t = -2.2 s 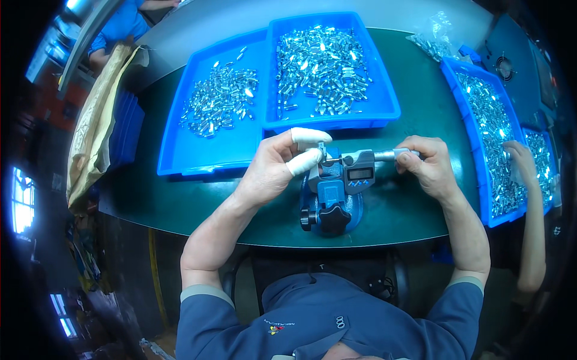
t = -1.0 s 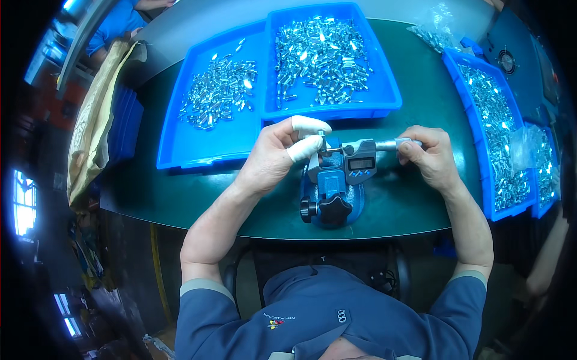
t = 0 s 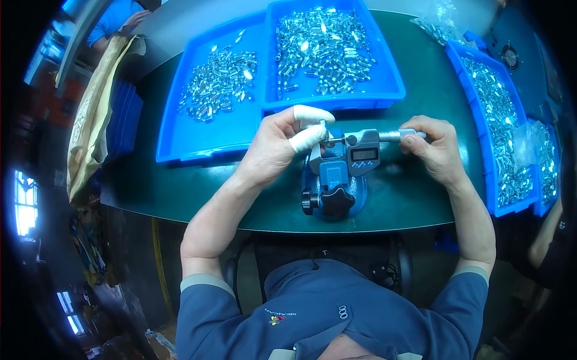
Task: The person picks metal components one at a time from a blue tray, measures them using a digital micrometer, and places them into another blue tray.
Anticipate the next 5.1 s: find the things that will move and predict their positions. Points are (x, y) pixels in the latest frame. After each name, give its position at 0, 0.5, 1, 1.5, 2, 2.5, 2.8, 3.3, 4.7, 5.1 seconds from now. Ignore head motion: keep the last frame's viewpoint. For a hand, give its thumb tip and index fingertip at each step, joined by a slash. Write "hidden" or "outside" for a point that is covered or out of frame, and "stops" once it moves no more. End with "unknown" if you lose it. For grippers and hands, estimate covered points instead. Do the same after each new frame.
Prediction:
left hand: (322, 131)/(329, 120) (319, 122)/(330, 118) (321, 127)/(330, 119) (241, 77)/(230, 60) (293, 86)/(293, 78) (318, 122)/(324, 107) (319, 130)/(323, 115) (319, 132)/(324, 119) stops

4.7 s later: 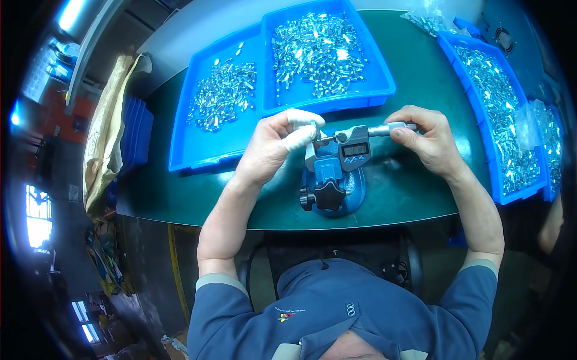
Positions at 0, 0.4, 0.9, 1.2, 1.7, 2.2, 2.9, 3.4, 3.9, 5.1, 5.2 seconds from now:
left hand: (314, 129)/(320, 122) (316, 130)/(320, 123) (313, 124)/(321, 120) (314, 127)/(321, 120) (315, 127)/(320, 120) (315, 126)/(320, 119) (313, 126)/(320, 119) (240, 77)/(232, 66) (291, 102)/(294, 92) (305, 88)/(305, 78) (305, 88)/(305, 78)

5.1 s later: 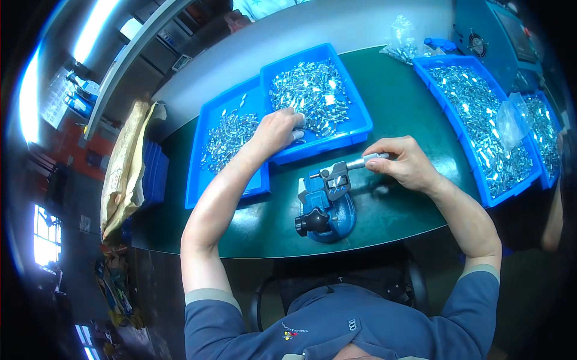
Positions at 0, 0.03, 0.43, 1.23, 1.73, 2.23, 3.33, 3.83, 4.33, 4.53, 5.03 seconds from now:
small silver metal component: hidden hidden hidden (293, 162) (302, 168) (306, 170) stops
left hand: (301, 133)/(299, 125) (301, 133)/(299, 125) (297, 124)/(298, 115) (289, 163)/(288, 153) (297, 168)/(301, 158) (301, 172)/(310, 162) (304, 169)/(314, 160) stops

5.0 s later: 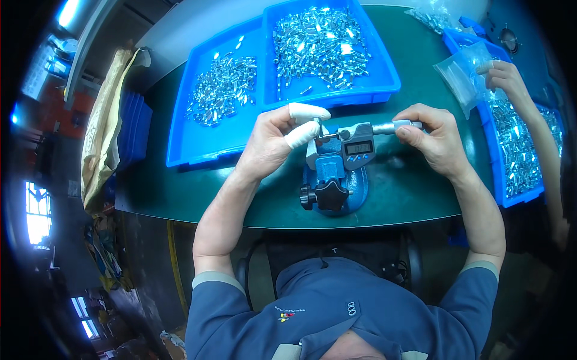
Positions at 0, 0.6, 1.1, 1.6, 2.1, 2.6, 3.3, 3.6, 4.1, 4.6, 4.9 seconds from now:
left hand: (317, 125)/(325, 116) (316, 122)/(326, 114) (317, 124)/(324, 116) (317, 122)/(327, 116) (320, 125)/(326, 117) (319, 122)/(327, 114) (319, 124)/(325, 117) (317, 124)/(325, 116) (316, 121)/(326, 113) (316, 119)/(323, 107) (233, 82)/(224, 69)

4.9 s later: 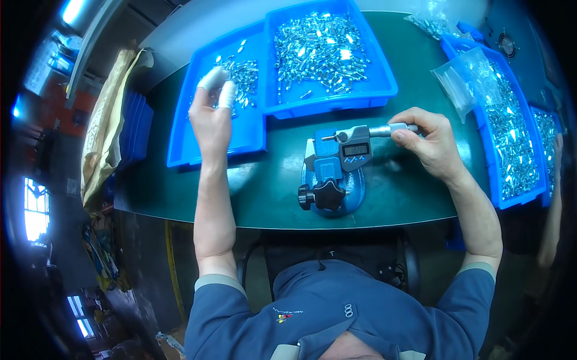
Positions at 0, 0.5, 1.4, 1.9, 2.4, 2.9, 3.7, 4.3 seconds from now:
small silver metal component: (306, 94) (311, 107) (320, 130) stops
left hand: (236, 85)/(227, 72) (307, 97)/(308, 86) (314, 128)/(318, 116) (315, 130)/(321, 119) (314, 133)/(318, 120) (316, 140)/(319, 122) stops

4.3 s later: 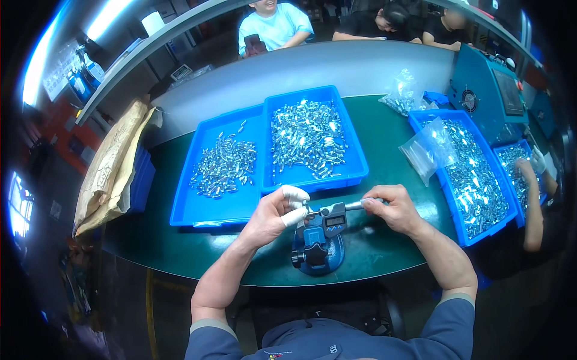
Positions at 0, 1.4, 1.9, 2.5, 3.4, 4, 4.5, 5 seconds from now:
left hand: (306, 213)/(306, 198) (299, 199)/(309, 193) (304, 205)/(309, 196) stops

